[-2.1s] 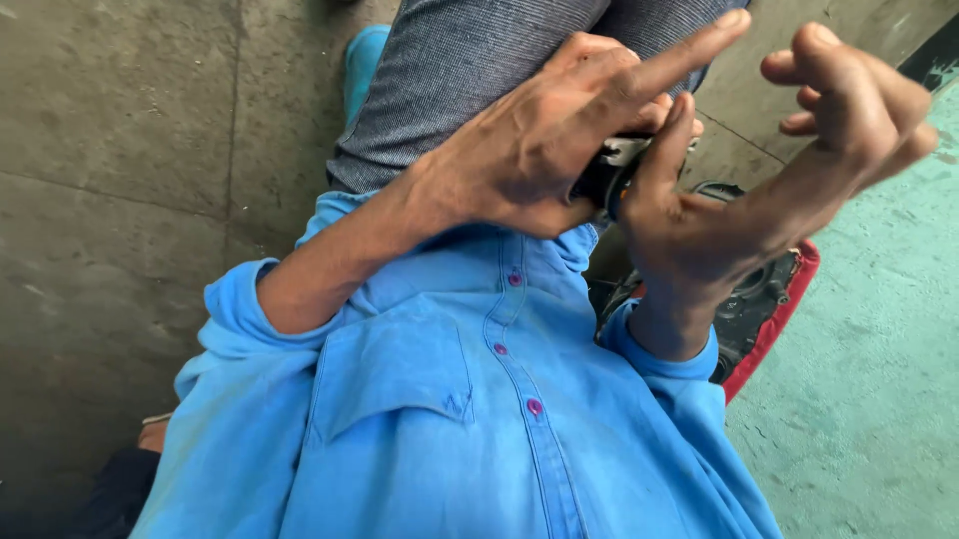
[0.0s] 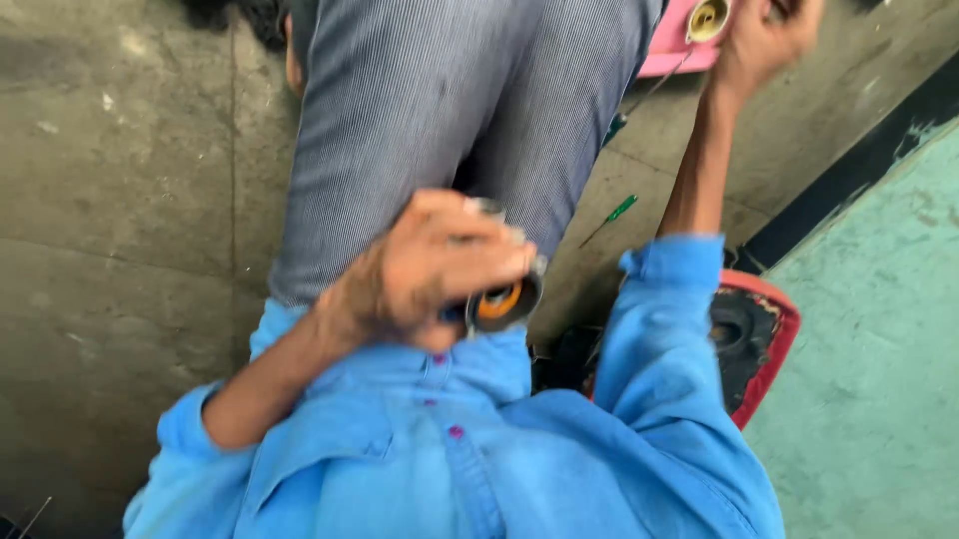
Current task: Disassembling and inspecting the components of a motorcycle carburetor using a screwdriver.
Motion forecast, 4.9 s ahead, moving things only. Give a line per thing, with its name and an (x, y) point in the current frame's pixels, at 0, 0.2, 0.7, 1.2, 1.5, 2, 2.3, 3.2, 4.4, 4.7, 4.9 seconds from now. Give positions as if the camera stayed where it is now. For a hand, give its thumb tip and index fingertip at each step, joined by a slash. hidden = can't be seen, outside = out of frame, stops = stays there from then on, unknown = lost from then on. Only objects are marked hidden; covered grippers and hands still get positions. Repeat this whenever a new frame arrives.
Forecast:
metal carburetor body: (491, 269) (478, 295) (478, 328) (479, 324) (476, 322) (474, 329) (485, 329) (503, 282) (519, 226) (504, 217) (507, 219)
long coil spring: hidden (756, 182) (605, 394) (551, 384) (532, 383) (525, 389) (530, 376) (530, 334) (546, 295) (543, 305) (532, 304)
left hand: (475, 330)/(516, 265) (461, 306)/(489, 274) (476, 312)/(496, 315) (471, 317)/(492, 320) (467, 317)/(492, 317) (473, 323)/(487, 326) (476, 327)/(500, 327) (498, 320)/(509, 281) (513, 282)/(558, 252) (503, 285)/(547, 244) (506, 303)/(546, 247)

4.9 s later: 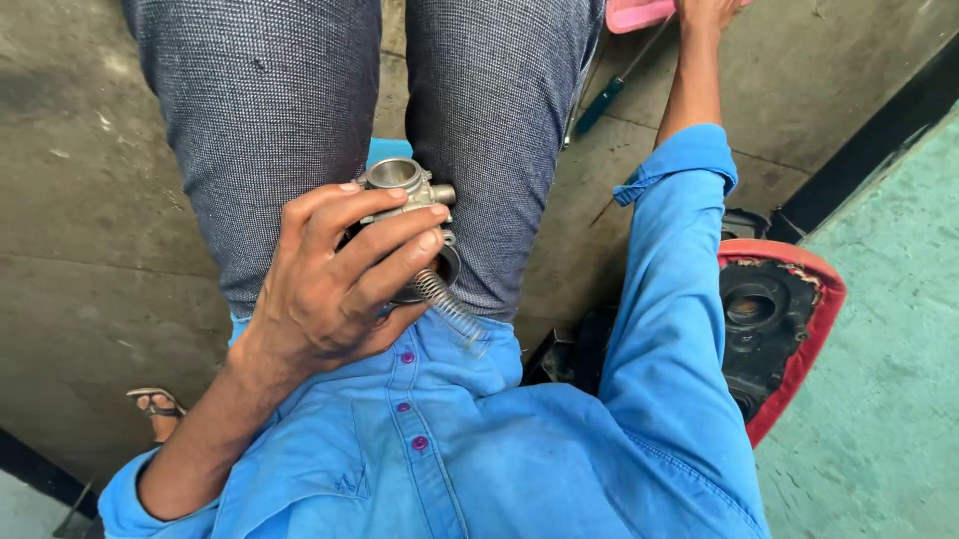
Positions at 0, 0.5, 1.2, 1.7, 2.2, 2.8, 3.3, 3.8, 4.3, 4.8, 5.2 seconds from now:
metal carburetor body: (405, 207) (402, 191) (383, 250) (367, 247) (362, 231) (350, 225) (374, 218) (400, 204) (404, 204) (378, 207) (371, 201)
long coil spring: (447, 305) (456, 292) (461, 349) (441, 344) (421, 339) (406, 337) (407, 283) hidden hidden hidden hidden
round metal carburetor cap: hidden hidden (676, 328) (559, 381) (522, 376) (496, 332) (445, 286) (437, 263) (436, 266) (414, 269) (400, 263)
left hand: (431, 302)/(437, 239) (463, 310)/(436, 225) (473, 360)/(470, 341) (452, 366)/(448, 341) (435, 354)/(448, 356) (414, 354)/(402, 324) (405, 310)/(375, 268) (403, 295)/(390, 280) (418, 306)/(401, 283) (411, 312)/(366, 265) (424, 280)/(374, 203)

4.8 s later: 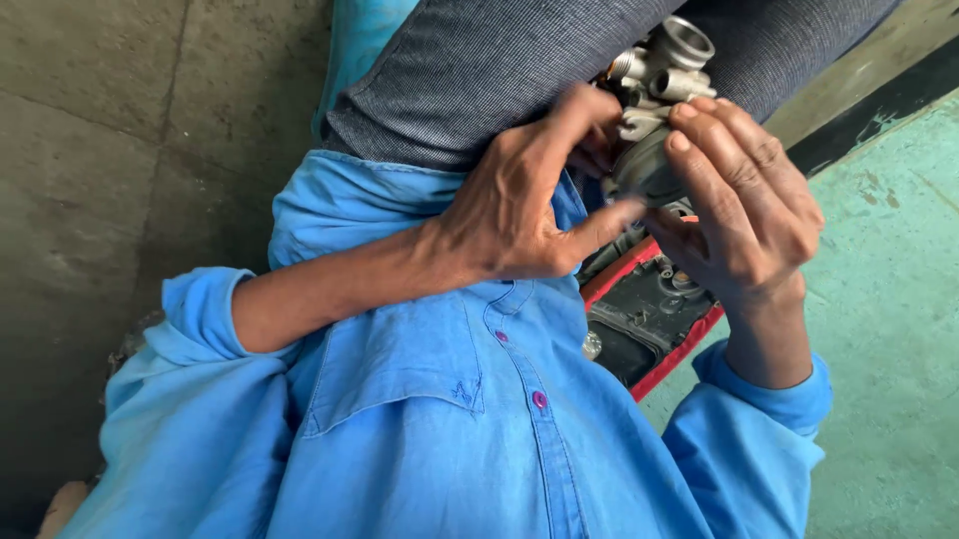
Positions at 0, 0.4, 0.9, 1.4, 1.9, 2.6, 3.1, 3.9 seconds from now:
metal carburetor body: (659, 84) (660, 74) (640, 77) (659, 84) (654, 83) (653, 85) (649, 86) (673, 162)
round metal carburetor cap: (656, 165) (655, 153) (640, 159) (648, 171) (641, 163) (653, 168) (649, 166) (713, 259)
left hand: (629, 210)/(612, 145) (664, 179)/(634, 80) (640, 178)/(634, 106) (647, 189)/(658, 108) (633, 176)/(670, 106) (646, 180)/(678, 114) (652, 178)/(689, 108) (674, 247)/(703, 174)
right hand: (625, 192)/(678, 134) (620, 188)/(761, 121) (683, 144)/(703, 114) (699, 149)/(708, 126) (683, 148)/(699, 126) (697, 148)/(706, 131) (689, 158)/(700, 141) (762, 266)/(763, 235)

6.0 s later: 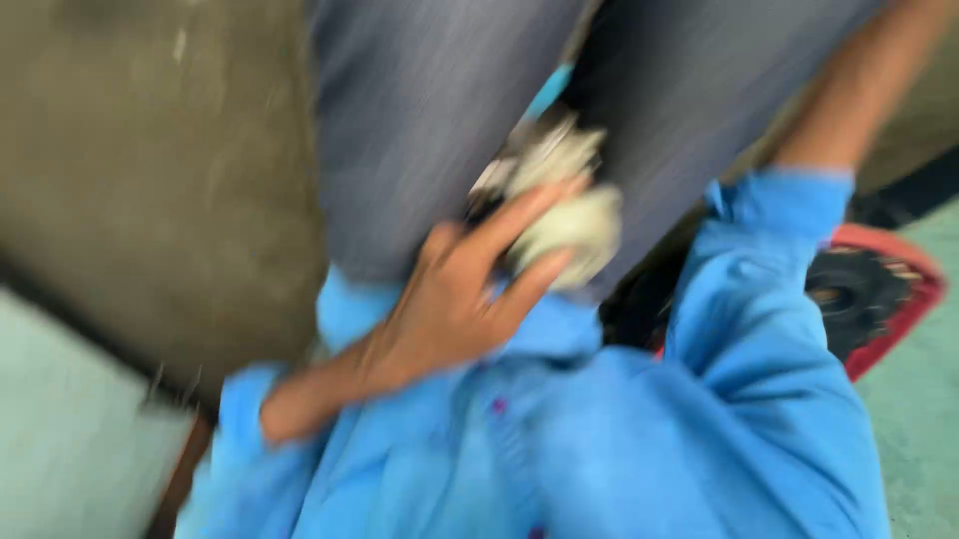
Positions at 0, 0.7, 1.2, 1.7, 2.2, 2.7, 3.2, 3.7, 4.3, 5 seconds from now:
metal carburetor body: (542, 162) (478, 214) (460, 212) (488, 218) (456, 214) (458, 200) (506, 198) (520, 152) (509, 196) (514, 197)
round metal carburetor cap: (569, 234) (513, 286) (492, 281) (514, 284) (524, 268) (525, 253) (552, 265) (541, 235) (535, 274) (538, 259)
left hand: (555, 264)/(560, 188) (516, 298)/(509, 233) (494, 306)/(488, 229) (504, 308)/(509, 234) (515, 292)/(525, 201) (514, 279)/(519, 189) (535, 282)/(547, 211) (517, 261)/(556, 168) (521, 294)/(552, 213) (516, 302)/(543, 210)

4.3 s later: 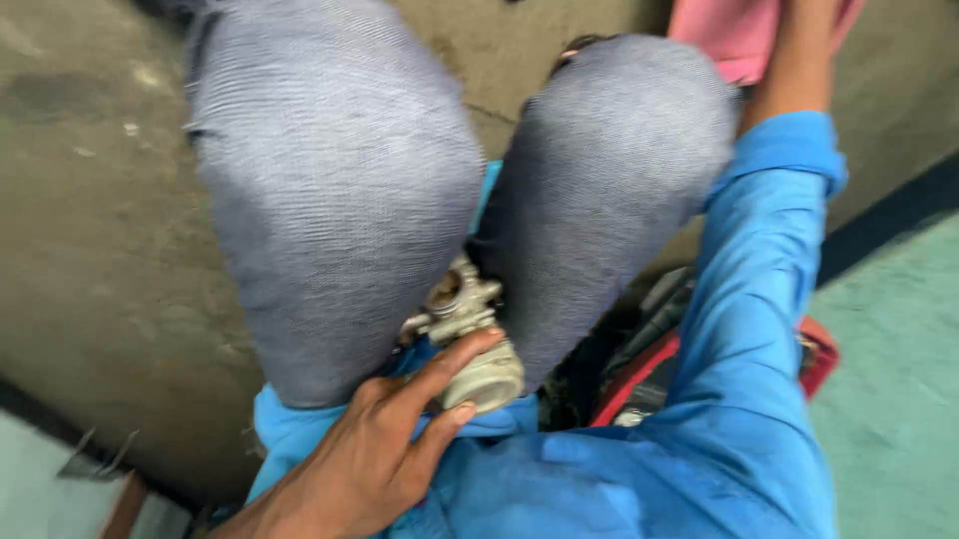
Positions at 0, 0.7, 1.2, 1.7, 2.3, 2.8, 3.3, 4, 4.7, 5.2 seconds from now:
metal carburetor body: (457, 307) (460, 314) (469, 320) (467, 329) hidden hidden (429, 336) (421, 349) (458, 328) (382, 354)
round metal carburetor cap: (482, 380) (482, 371) (493, 380) (484, 386) hidden hidden (455, 390) (458, 406) (492, 380) (447, 394)
large teal-handled screwdriver: hidden hidden hidden hidden hidden hidden hidden hidden (685, 117) (681, 527)
small metal screw: hidden (619, 378) (549, 384) (531, 374) hidden hidden hidden hidden (523, 355) hidden
left hand: (470, 401)/(497, 320) (465, 409)/(484, 330) (482, 413)/(494, 334) (473, 427)/(493, 331) (437, 467)/(463, 456) (437, 463)/(473, 433) (441, 419)/(472, 352) (453, 429)/(474, 357) (477, 392)/(474, 327) (447, 408)/(433, 352)
right hand: (695, 131)/(708, 129) (591, 361)/(609, 352) (553, 383)/(574, 387) (532, 377)/(547, 386) (555, 453)/(570, 448) (540, 438)/(553, 447) (520, 374)/(521, 391) (700, 335)/(677, 365) (678, 108)/(696, 110) outside

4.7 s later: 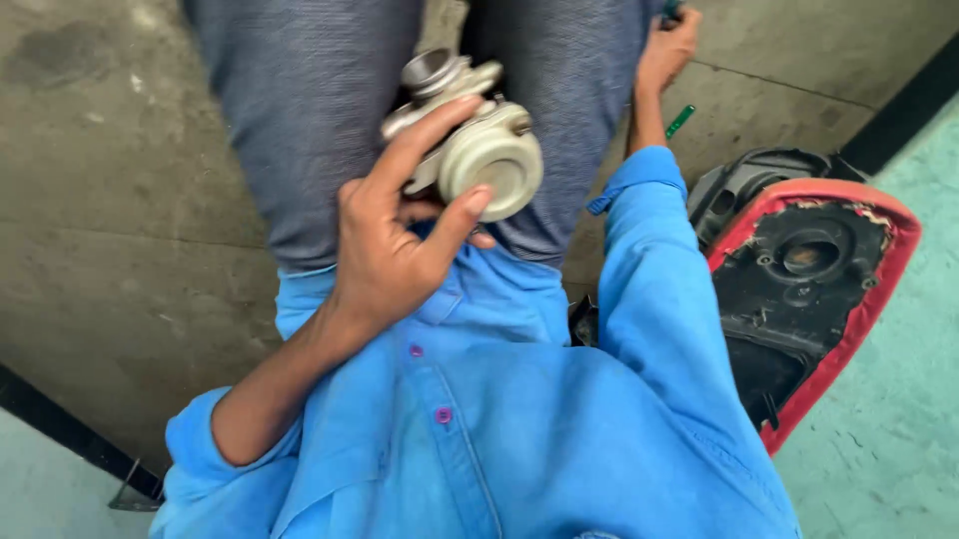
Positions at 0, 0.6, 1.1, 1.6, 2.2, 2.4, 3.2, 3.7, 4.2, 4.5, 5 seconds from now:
metal carburetor body: (442, 102) (365, 151) (395, 183) (414, 177) (415, 175) (416, 177) (420, 178) (427, 175) (422, 160) (376, 135) (384, 107)
round metal carburetor cap: (491, 169) (440, 172) (438, 191) (457, 182) (455, 183) (455, 183) (457, 184) (464, 182) (470, 181) (428, 194) (454, 173)
large teal-handled screwdriver: (671, 15) (744, 358) (740, 359) (735, 360) (741, 349) (739, 341) (733, 346) (675, 396) (744, 363) (733, 366) (646, 347)
left hand: (477, 191)/(459, 98) (443, 191)/(415, 117) (449, 209)/(425, 157) (468, 204)/(448, 153) (465, 203)/(442, 152) (467, 207)/(444, 151) (470, 208)/(448, 154) (475, 204)/(454, 157) (482, 201)/(455, 135) (444, 214)/(400, 141) (454, 194)/(452, 97)
right hand: (661, 6)/(681, 6) (764, 399)/(824, 413) unknown

